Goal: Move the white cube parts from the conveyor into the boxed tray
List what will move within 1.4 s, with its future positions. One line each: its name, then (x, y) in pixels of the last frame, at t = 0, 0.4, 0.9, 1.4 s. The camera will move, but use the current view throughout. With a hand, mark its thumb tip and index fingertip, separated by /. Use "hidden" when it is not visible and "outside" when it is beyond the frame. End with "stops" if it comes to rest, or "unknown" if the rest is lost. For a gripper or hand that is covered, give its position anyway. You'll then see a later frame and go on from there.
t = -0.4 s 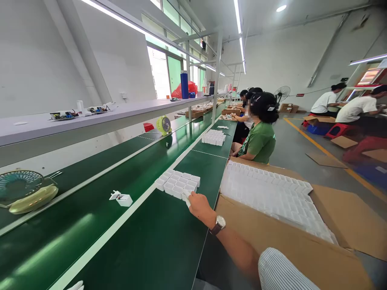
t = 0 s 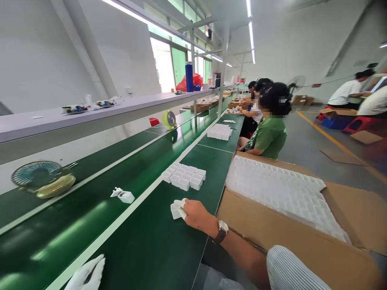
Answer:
single white plastic cube cup: (177, 209) (111, 270) (115, 263) (109, 266)
left hand: (106, 261)/(106, 252) (118, 272)/(112, 254) (112, 277)/(105, 252) outside/(103, 251)
right hand: (186, 210)/(186, 212) (121, 260)/(118, 258) (130, 244)/(119, 244) (126, 263)/(115, 265)

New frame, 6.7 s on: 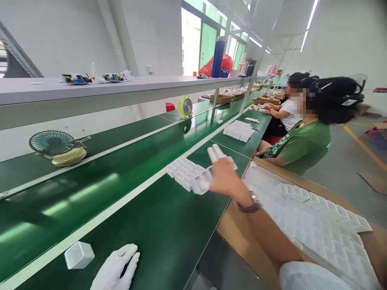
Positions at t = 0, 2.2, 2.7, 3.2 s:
strip of white plastic cups: (207, 178) (153, 184) stops
strip of white plastic cups: hidden (316, 195) (206, 195) (162, 199)
right hand: (204, 181)/(209, 158) (292, 183)/(300, 181) (207, 198)/(206, 172) (167, 202)/(167, 197)

